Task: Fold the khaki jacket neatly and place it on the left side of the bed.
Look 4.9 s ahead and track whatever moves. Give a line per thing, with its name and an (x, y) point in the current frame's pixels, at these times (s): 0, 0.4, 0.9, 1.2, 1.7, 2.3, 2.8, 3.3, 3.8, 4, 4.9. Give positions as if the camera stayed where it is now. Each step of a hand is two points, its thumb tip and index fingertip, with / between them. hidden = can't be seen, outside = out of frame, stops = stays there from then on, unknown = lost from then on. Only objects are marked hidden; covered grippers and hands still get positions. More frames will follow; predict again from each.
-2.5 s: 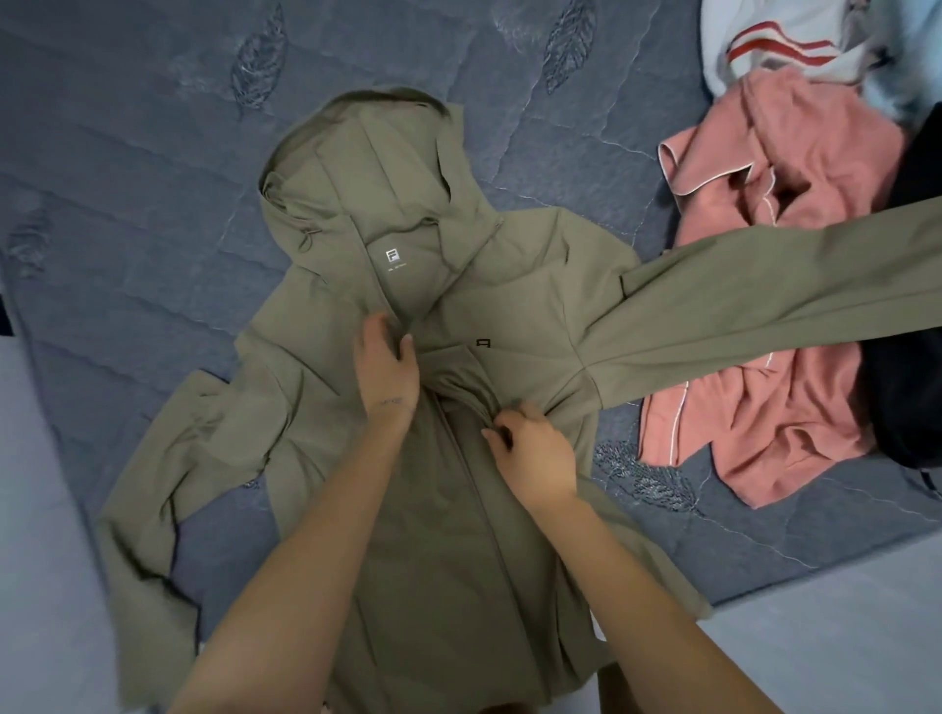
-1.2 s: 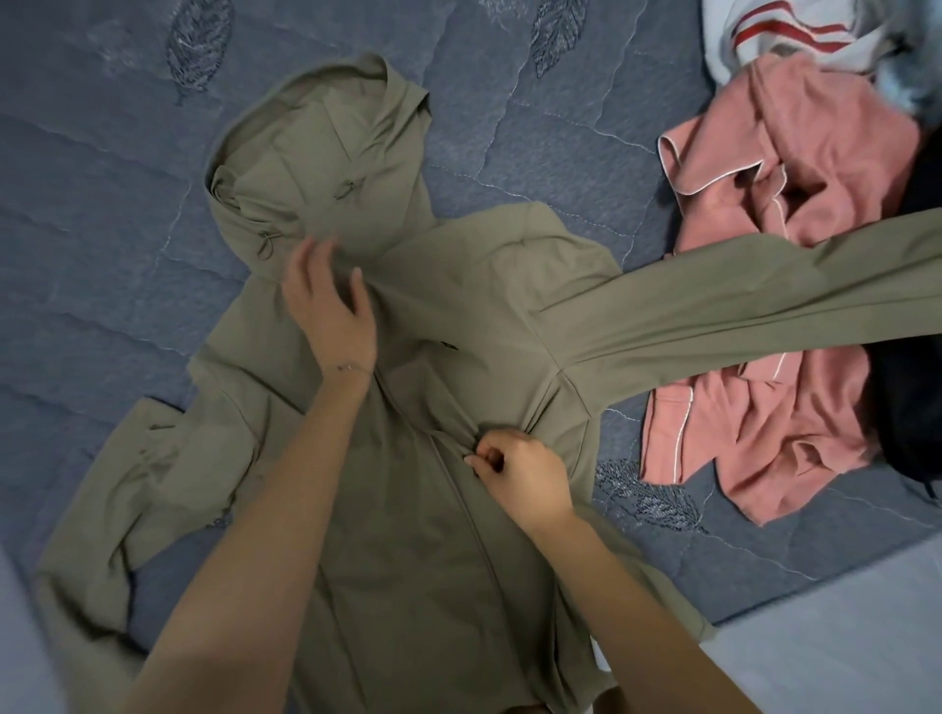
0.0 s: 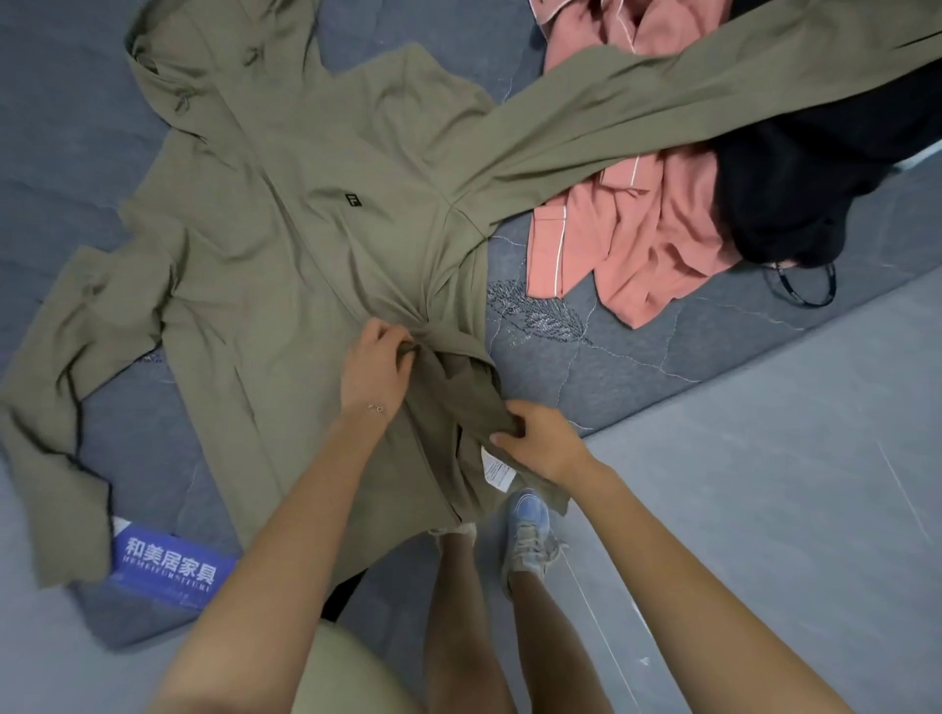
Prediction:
khaki hooded jacket: (331, 287) (330, 290) (333, 297) (334, 291) (337, 293) (346, 300) (357, 300) (355, 309) (345, 306) (345, 306) (376, 264)
left hand: (406, 355)/(407, 344) (397, 388)/(397, 363) (446, 379)/(437, 405) (420, 371)/(428, 375) (375, 396)/(384, 373) (426, 445)/(422, 454) (431, 452)/(423, 466) (390, 389)/(335, 341) (188, 318)/(111, 273) (140, 319)/(64, 285) (23, 397)/outside
right hand: (492, 437)/(494, 429) (489, 411)/(513, 374) (445, 428)/(450, 440) (474, 408)/(480, 410) (503, 397)/(500, 403) (562, 414)/(584, 432) (610, 391)/(604, 394) (452, 359)/(485, 289) (261, 273)/(267, 179) (201, 256)/(202, 163) (117, 266)/(129, 257)

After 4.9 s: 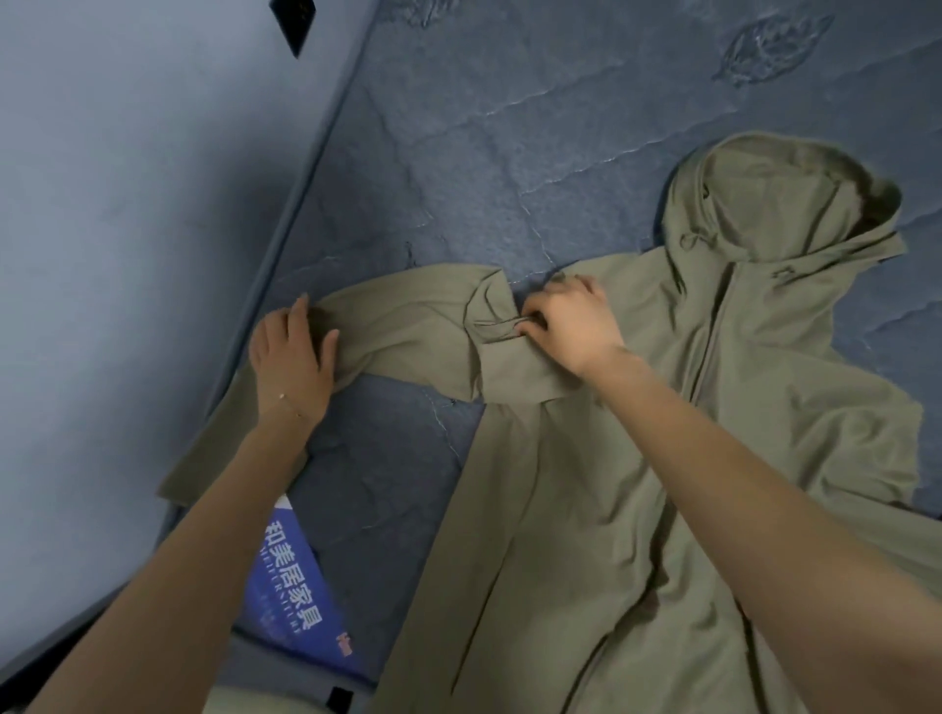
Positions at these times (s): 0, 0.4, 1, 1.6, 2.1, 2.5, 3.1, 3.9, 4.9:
khaki hooded jacket: (670, 478) (672, 482) (659, 490) (653, 487) (656, 477) (636, 480) (647, 490) (661, 510) (619, 488)
left hand: (328, 333)/(300, 302) (207, 316)/(222, 321) (225, 353)/(194, 352) (215, 447)/(193, 436) (188, 469)/(176, 468) (31, 487)/(52, 487) (190, 386)/(213, 400) (369, 339)/(371, 315) (612, 329)/(596, 327)
right hand: (517, 316)/(524, 306) (544, 237)/(546, 247) (436, 302)/(447, 252) (370, 295)/(374, 292) (367, 236)/(379, 248) (355, 232)/(370, 242) (267, 325)/(273, 309) (487, 377)/(451, 333) (904, 419)/(921, 470)

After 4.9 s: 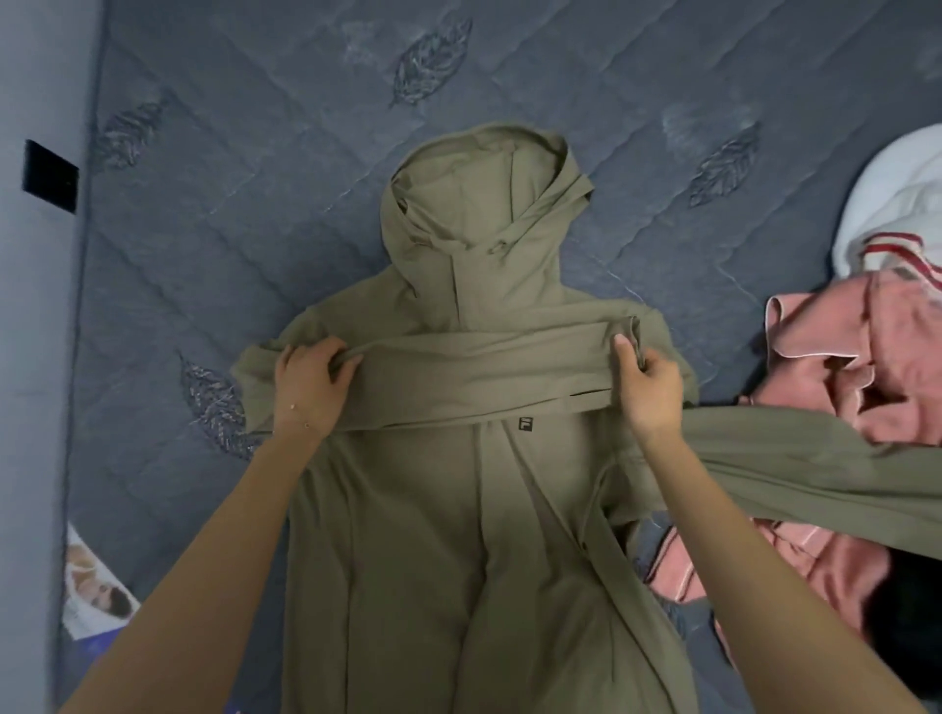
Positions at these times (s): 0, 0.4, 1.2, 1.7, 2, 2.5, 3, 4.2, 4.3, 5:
khaki hooded jacket: (478, 478) (490, 479) (457, 478) (426, 474) (418, 470) (400, 467) (413, 479) (588, 498) (588, 498) (717, 514)
left hand: (351, 356)/(342, 359) (423, 370)/(414, 327) (256, 373)/(239, 350) (229, 356)/(231, 340) (250, 378)/(228, 376) (260, 432)/(251, 443) (306, 402)/(304, 362) (799, 480)/(767, 409) (847, 485)/(814, 414) outside
right hand: (621, 336)/(638, 377) (631, 381)/(674, 333) (408, 412)/(424, 360) (279, 341)/(287, 296) (257, 343)/(276, 341) (252, 311)/(258, 313) (346, 383)/(373, 329) (888, 494)/outside (935, 499)/outside outside

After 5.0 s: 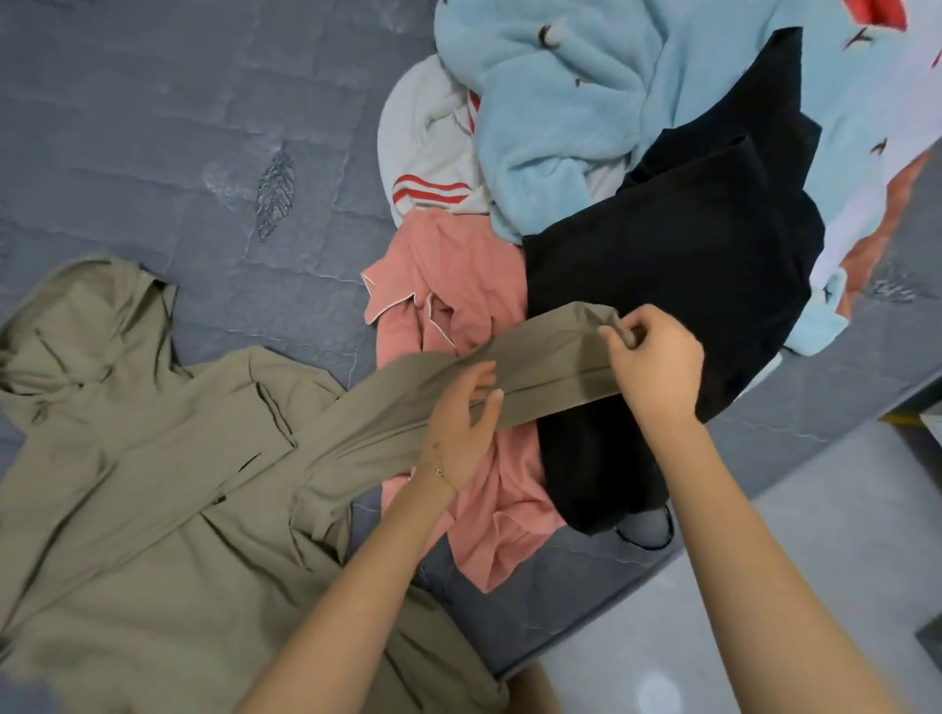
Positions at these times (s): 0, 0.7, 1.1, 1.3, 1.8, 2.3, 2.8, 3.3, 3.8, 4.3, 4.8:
khaki hooded jacket: (191, 537) (188, 570) (181, 584) (186, 576) (161, 588) (185, 557) (209, 547) (226, 552) (226, 552) (239, 551) (240, 546)
left hand: (496, 391)/(495, 364) (323, 449)/(323, 436) (138, 500)/(138, 513) (38, 533)/(17, 576) outside outside (3, 585)/outside (18, 652)/outside outside outside outside
right hand: (609, 328)/(621, 335) (374, 416)/(367, 385) (266, 462)/(318, 463) (265, 478)/(314, 466) (248, 426)/(277, 429) (209, 385)/(236, 368) (212, 487)/(221, 435) (150, 579)/(156, 509) (304, 693)/(304, 623) (415, 707)/(422, 626) outside/(451, 701)

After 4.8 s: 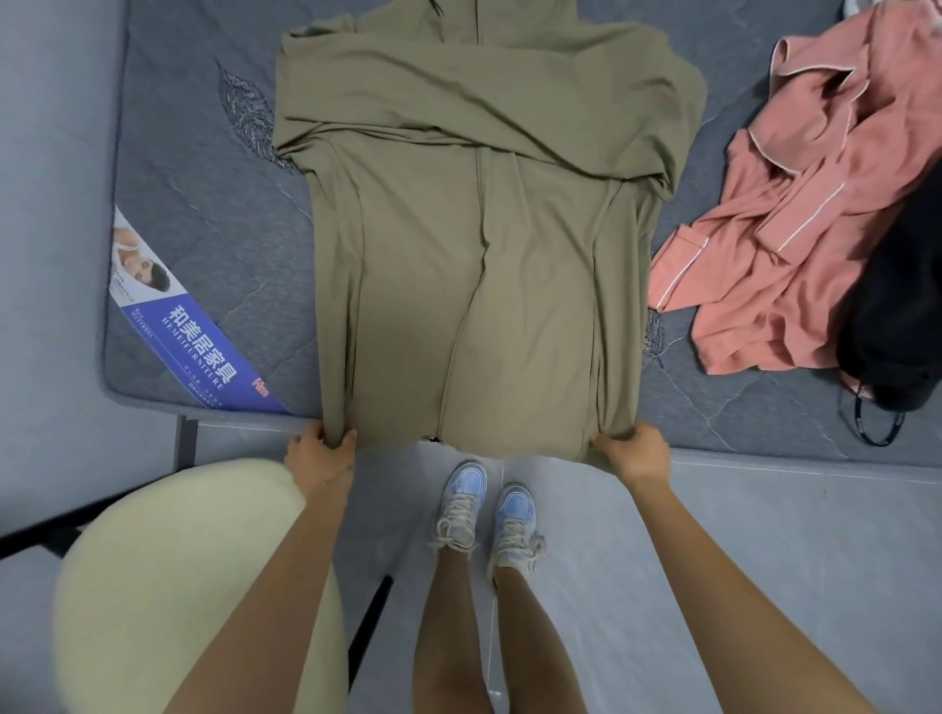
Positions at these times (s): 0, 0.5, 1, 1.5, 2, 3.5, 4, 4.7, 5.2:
khaki hooded jacket: (483, 221) (480, 218) (483, 170) (483, 122) (489, 132) (506, 108) (506, 96) (492, 118) (490, 100)
left hand: (348, 431)/(333, 439) (326, 394)/(328, 397) (345, 193)/(342, 195) outside outside (408, 29)/outside (341, 81)/(323, 70) (299, 154)/(290, 168) (423, 19)/outside
right hand: (594, 436)/(611, 436) (599, 404)/(607, 401) (549, 226)/(557, 226) (617, 17)/(623, 10) outside (577, 26)/outside (647, 106)/(687, 92) (654, 167)/(664, 190) outside

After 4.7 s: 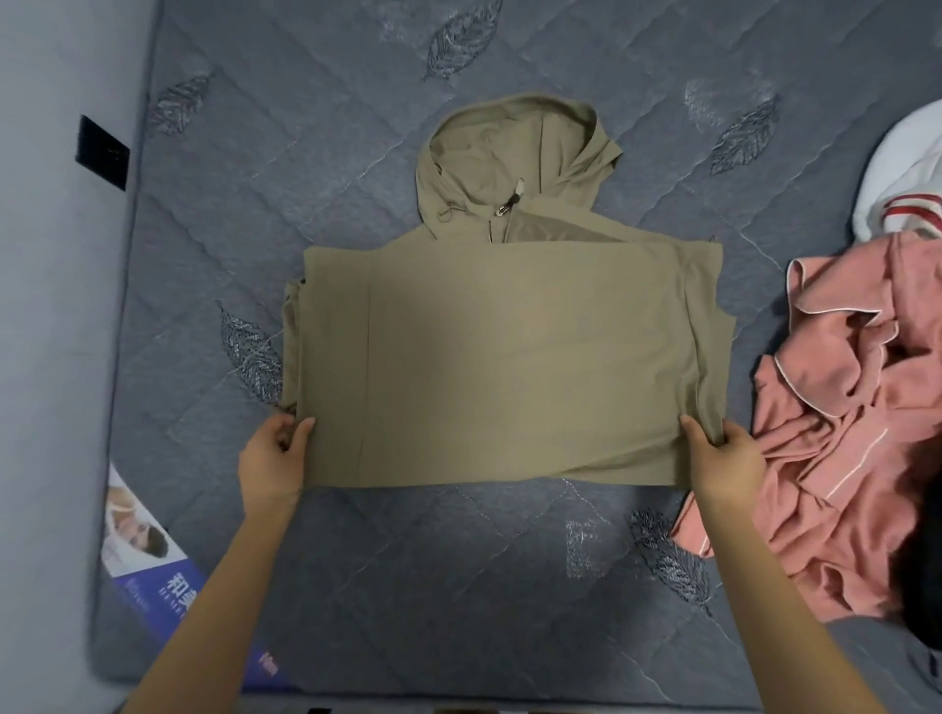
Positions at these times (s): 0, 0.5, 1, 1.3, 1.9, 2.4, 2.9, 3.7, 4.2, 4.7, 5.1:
khaki hooded jacket: (508, 353) (506, 345) (507, 339) (508, 328) (505, 350) (503, 347) (504, 345) (506, 302) (504, 361) stops
left hand: (308, 421)/(299, 431) (433, 270)/(407, 223) (448, 206)/(419, 181) (448, 163)/(441, 162) (401, 269)/(408, 256) (452, 232)/(430, 261) (476, 216)/(462, 195) (445, 105)/(443, 129) (428, 377)/(443, 364) (493, 376)/(480, 329) (498, 386)/(479, 336)
right hand: (685, 416)/(697, 432) (555, 245)/(601, 205) (551, 178)/(571, 194) (571, 166)/(585, 177) (613, 266)/(592, 242) (557, 237)/(563, 244) (576, 288)/(557, 275) (615, 157)/(606, 151) (586, 365)/(569, 347) (518, 372)/(537, 329) (532, 371)/(555, 329)

